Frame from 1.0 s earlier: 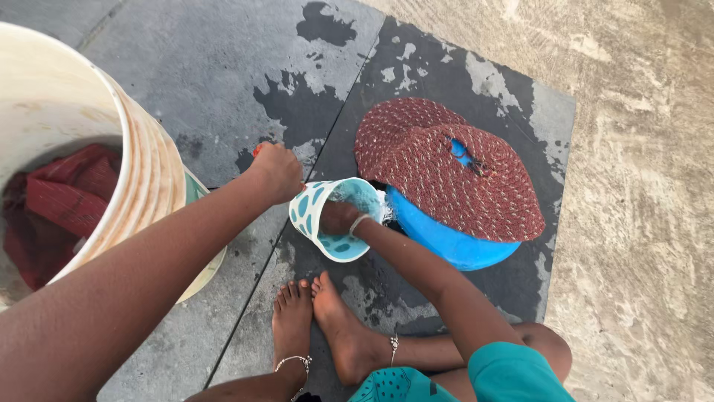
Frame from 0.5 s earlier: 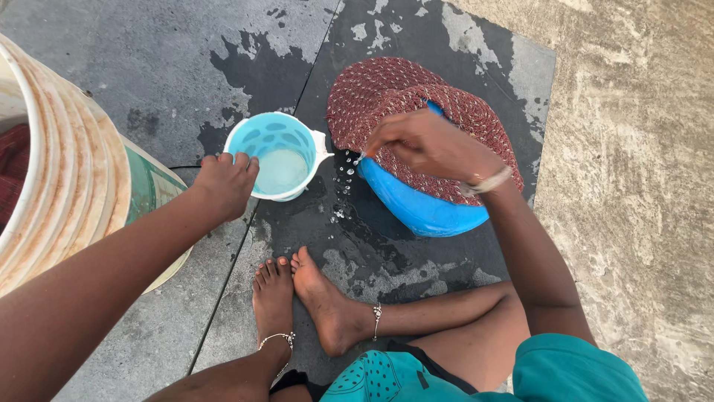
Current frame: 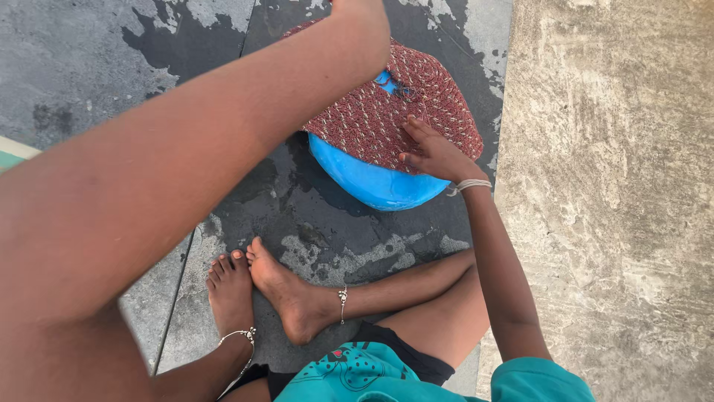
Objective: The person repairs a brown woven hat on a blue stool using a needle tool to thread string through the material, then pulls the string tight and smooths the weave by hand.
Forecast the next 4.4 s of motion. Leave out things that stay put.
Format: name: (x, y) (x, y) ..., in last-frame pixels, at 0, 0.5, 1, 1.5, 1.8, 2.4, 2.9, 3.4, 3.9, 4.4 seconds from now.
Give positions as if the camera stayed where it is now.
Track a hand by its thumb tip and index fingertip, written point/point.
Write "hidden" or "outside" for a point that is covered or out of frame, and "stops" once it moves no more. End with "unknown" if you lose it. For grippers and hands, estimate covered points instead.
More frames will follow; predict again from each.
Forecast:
maroon woven cloth hat: (390, 112) (384, 101) (386, 101) (375, 118) (388, 126) (382, 102) (401, 98) (551, 66) (412, 144) (406, 147)
left hand: (376, 65)/(375, 46) (413, 126)/(391, 92) (414, 128)/(392, 94) (403, 100)/(384, 88) (392, 123)/(361, 91) (393, 102)/(336, 69) (428, 67)/(400, 75) (596, 22)/(539, 8) (380, 93)/(359, 102) (434, 61)/(411, 31)
right hand: (399, 148)/(408, 118) (423, 128)/(443, 96) (421, 130)/(441, 98) (418, 119)/(441, 91) (465, 108)/(495, 83) (426, 110)/(465, 78) (437, 79)/(457, 91) (593, 53)/(627, 95) (473, 111)/(474, 101) (414, 112)/(423, 96)

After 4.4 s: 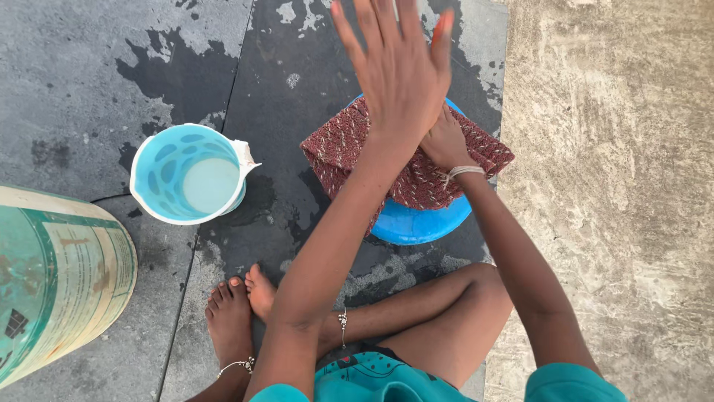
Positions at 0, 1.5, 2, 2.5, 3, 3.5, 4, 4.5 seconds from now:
maroon woven cloth hat: (402, 165) (405, 168) (409, 153) (411, 129) (416, 136) (407, 147) (407, 126) (400, 135)
left hand: (419, 79)/(392, 52) (439, 165)/(436, 141) (416, 206)/(369, 149) (461, 151)/(441, 150) (400, 114)/(371, 101) (428, 126)/(389, 112) (414, 170)/(391, 112) (391, 157)/(373, 134)
right hand: (406, 128)/(414, 110) (431, 158)/(435, 142) (395, 143)/(410, 118) (439, 95)/(438, 110) (434, 121)/(457, 106) (421, 143)/(442, 121) (419, 134)/(442, 102) (413, 142)/(421, 113)

